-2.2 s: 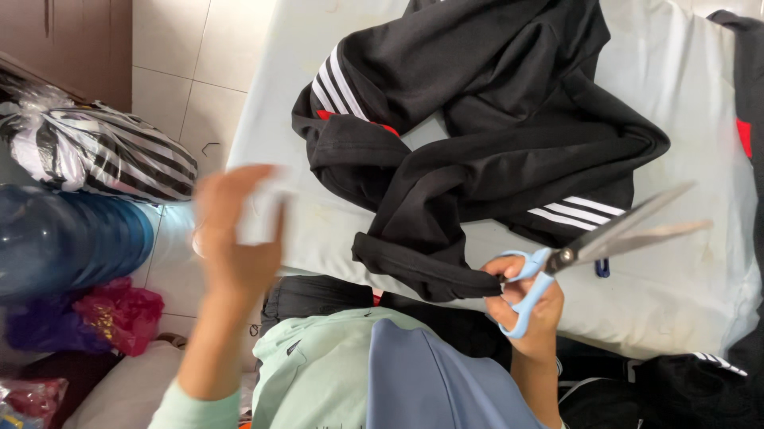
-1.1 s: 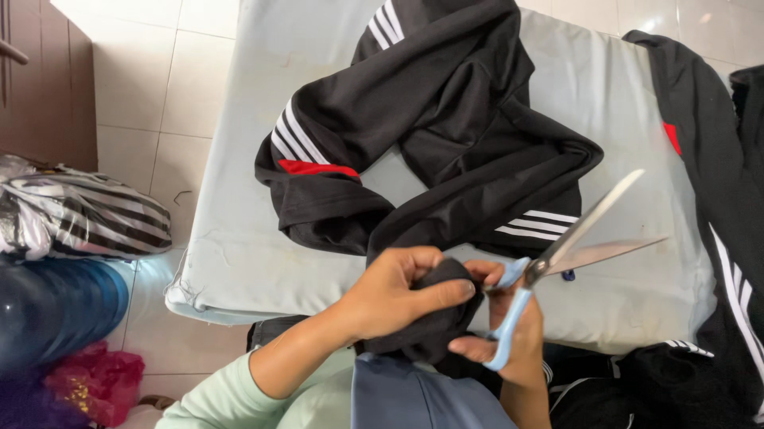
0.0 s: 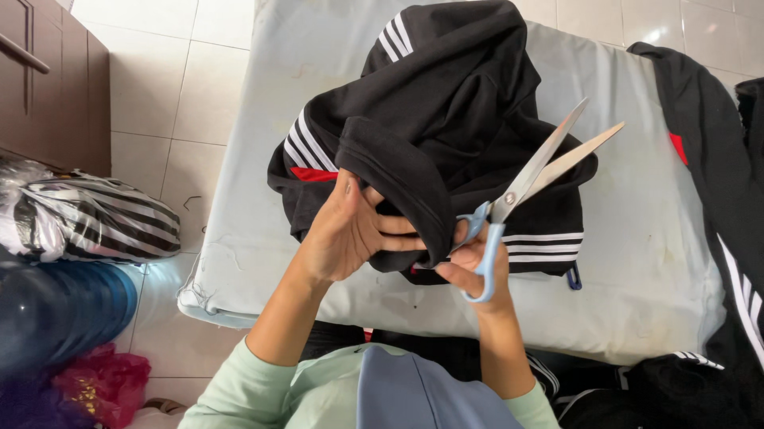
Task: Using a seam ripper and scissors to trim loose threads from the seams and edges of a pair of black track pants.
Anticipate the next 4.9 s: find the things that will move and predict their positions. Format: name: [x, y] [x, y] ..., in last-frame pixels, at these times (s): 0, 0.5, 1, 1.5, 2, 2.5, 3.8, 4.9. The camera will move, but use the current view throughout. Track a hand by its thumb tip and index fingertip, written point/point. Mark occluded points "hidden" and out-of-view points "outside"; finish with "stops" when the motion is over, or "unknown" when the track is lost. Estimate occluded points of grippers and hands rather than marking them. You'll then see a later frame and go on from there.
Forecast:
black track pants with white stripes: [442, 137] [438, 146] [436, 146] [425, 148] [424, 153] [427, 154] stops
large scissors with light blue handles: [510, 199] [507, 210] [491, 224] [457, 278] [458, 285] [462, 290] [456, 295] [456, 298]
left hand: [354, 186]/[378, 139] [364, 166]/[358, 156] [390, 221]/[390, 197] [397, 232]/[401, 221] [396, 237]/[405, 226] [403, 246]/[410, 230] [415, 265]/[416, 261] [413, 260]/[420, 232]
right hand: [438, 271]/[459, 238] [437, 260]/[459, 250] [427, 272]/[447, 263] [439, 315]/[477, 322] [447, 310]/[476, 312] [456, 321]/[480, 331] [443, 327]/[478, 337] [442, 333]/[475, 343]

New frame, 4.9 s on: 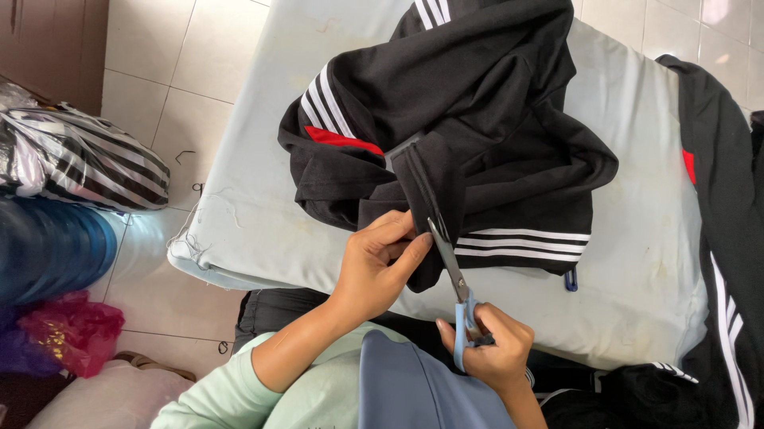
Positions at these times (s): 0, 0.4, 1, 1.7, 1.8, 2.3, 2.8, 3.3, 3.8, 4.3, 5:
black track pants with white stripes: [463, 133] [464, 135] [463, 135] [468, 139] [467, 140] [471, 142] [474, 142] [478, 142] stops
large scissors with light blue handles: [460, 285] [460, 280] [462, 278] [463, 289] [464, 290] [469, 293] [473, 300] [482, 298] [483, 300] stops
left hand: [426, 239]/[438, 211] [431, 248]/[441, 212] [434, 252]/[445, 224] [440, 252]/[449, 249] [441, 258]/[447, 255] [446, 263]/[456, 253] [448, 260]/[416, 279] [460, 264]/[448, 277] [458, 258]/[447, 270] [461, 258]/[444, 275] [448, 236]/[464, 235]
right hand: [441, 318]/[473, 331] [439, 314]/[475, 327] [447, 312]/[472, 329] [439, 326]/[481, 340] [439, 328]/[481, 340] [457, 319]/[480, 348] [449, 335]/[487, 355] [455, 329]/[492, 350] [456, 336]/[497, 355] [459, 341]/[502, 359] [468, 332]/[497, 360]

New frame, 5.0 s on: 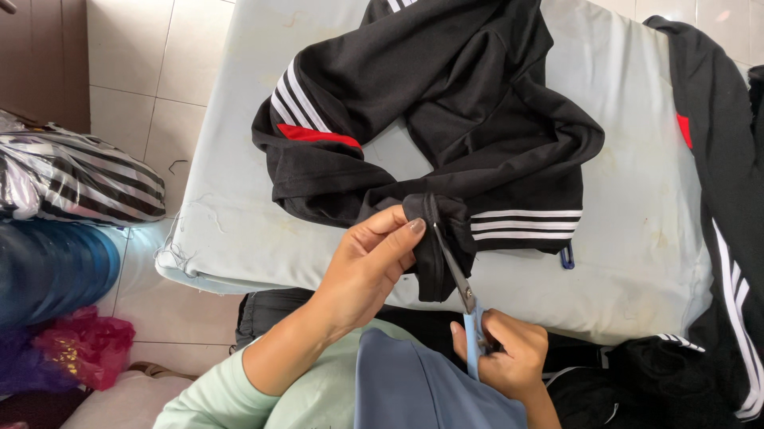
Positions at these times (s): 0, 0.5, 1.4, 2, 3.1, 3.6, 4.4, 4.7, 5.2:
left hand: [421, 225]/[437, 224] [427, 236]/[437, 224] [439, 241]/[439, 248] [438, 240]/[446, 236] [436, 250]/[444, 246] [435, 250]/[433, 261] [433, 245]/[405, 267] [435, 257]/[438, 253] [428, 249]/[438, 232]

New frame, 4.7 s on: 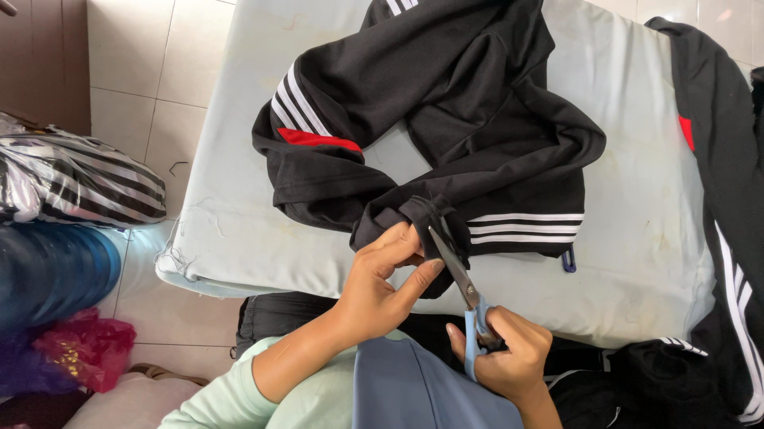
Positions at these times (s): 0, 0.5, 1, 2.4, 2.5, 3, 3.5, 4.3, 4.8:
black track pants with white stripes: [449, 129] [448, 128] [449, 126] [446, 128] [445, 128] [448, 130] [446, 128] [438, 151] [429, 147]
large scissors with light blue handles: [469, 291] [463, 292] [464, 290] [469, 285] [467, 285] [507, 278] [510, 228] [634, 237] [644, 238]
thin black fabric scrap: hidden hidden hidden hidden hidden hidden [449, 286] [575, 296] [575, 296]
left hand: [436, 261]/[439, 257] [430, 253]/[440, 236] [433, 254]/[442, 244] [425, 254]/[397, 275] [424, 254]/[396, 275] [413, 255]/[418, 241] [337, 224]/[350, 194] [103, 232]/[92, 153] unknown
right hand: [452, 322]/[489, 340] [445, 325]/[483, 343] [446, 317]/[476, 335] [470, 309]/[493, 340] [463, 311]/[491, 339] [452, 308]/[474, 310] [448, 302]/[464, 292] [606, 273]/[617, 276] [616, 277]/[642, 275]

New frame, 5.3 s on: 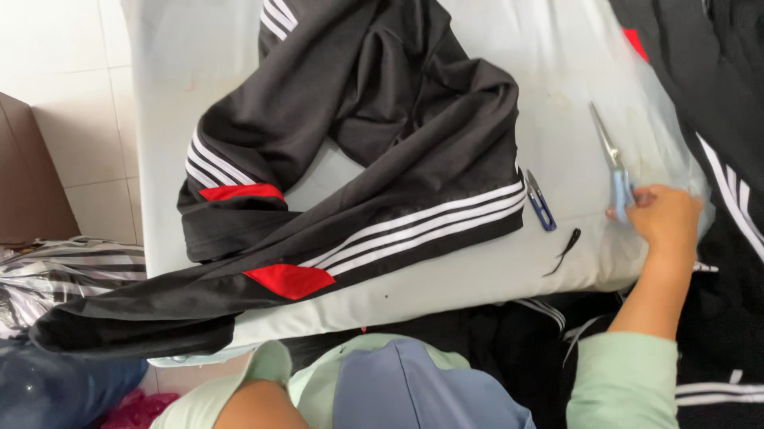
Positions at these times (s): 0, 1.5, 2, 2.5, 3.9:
black track pants with white stripes: [376, 149] [358, 185] outside [343, 173] [353, 185]
right hand: [614, 209]/[632, 198] [450, 186]/[457, 162] [675, 23]/outside [563, 126]/[562, 119] [555, 203]/[569, 183]

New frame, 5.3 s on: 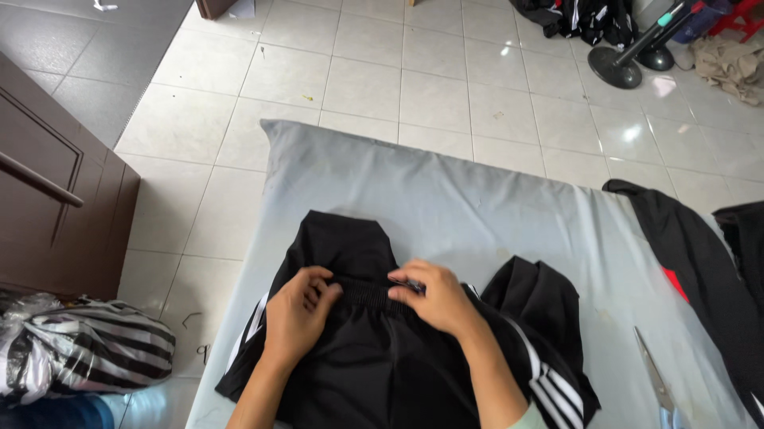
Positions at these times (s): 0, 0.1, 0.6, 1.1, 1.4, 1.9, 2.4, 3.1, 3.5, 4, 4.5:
black track pants with white stripes: [400, 340] [397, 336] [413, 322] [413, 330] [405, 343] [407, 344] [395, 358] [406, 346] [408, 352] [401, 359] [401, 352]
small dark blue thread snips: [412, 287] [423, 297] [501, 265] [483, 382] [470, 381] [484, 324] [488, 389] [467, 414] [476, 421] [483, 416] [416, 388]
left hand: [330, 288]/[328, 283] [335, 312]/[330, 281] [308, 260]/[321, 236] [283, 306]/[318, 296] [347, 325]/[358, 313] [340, 323]/[338, 303] [273, 345]/[292, 341] [412, 360]/[403, 341] [408, 352]/[396, 355] [388, 374]/[386, 383] [395, 385]/[395, 395]
right hand: [388, 298]/[387, 277] [393, 310]/[391, 284] [470, 272]/[492, 262] [474, 355]/[472, 357] [467, 350]/[449, 338] [456, 303]/[470, 298] [451, 386]/[467, 361] [434, 413]/[453, 392] [438, 412]/[457, 394] [468, 414]/[467, 387] [413, 389]/[424, 382]

